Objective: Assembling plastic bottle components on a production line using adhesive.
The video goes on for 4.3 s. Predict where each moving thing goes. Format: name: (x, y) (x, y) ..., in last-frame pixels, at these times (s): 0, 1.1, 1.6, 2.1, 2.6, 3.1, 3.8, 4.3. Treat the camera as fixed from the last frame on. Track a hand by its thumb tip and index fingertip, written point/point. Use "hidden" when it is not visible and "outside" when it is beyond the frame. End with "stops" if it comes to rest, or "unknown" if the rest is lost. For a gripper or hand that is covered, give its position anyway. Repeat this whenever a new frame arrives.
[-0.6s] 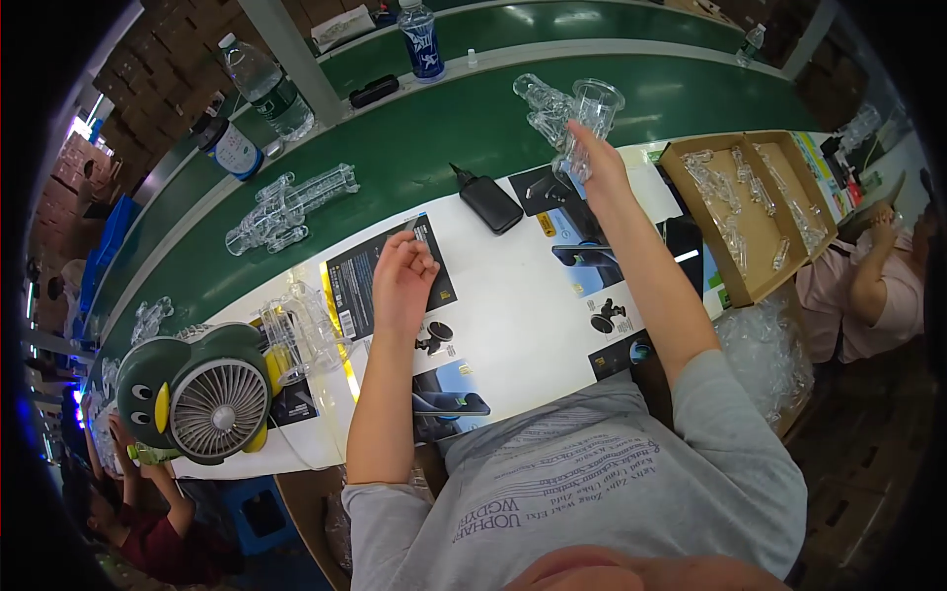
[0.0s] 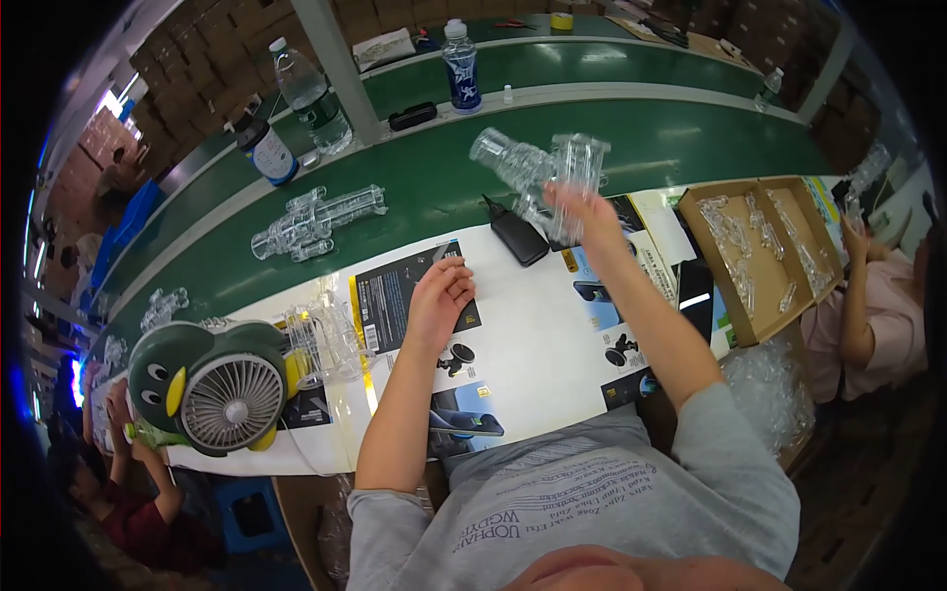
clear plastic bottle assembly: (545, 177) (443, 274) (445, 274) (449, 275) (455, 281) (455, 280) (453, 279) (451, 273)
left hand: (448, 269)/(458, 258) (385, 260)/(401, 248) (394, 260)/(407, 248) (414, 261)/(416, 252) (414, 264)/(413, 253) (415, 264)/(418, 253) (412, 264)/(416, 251) (417, 262)/(422, 243)
right hand: (563, 198)/(555, 188) (523, 321)/(510, 271) (520, 321)/(509, 269) (521, 322)/(511, 269) (519, 319)/(511, 274) (519, 319)/(510, 275) (517, 323)/(511, 277) (526, 322)/(516, 275)

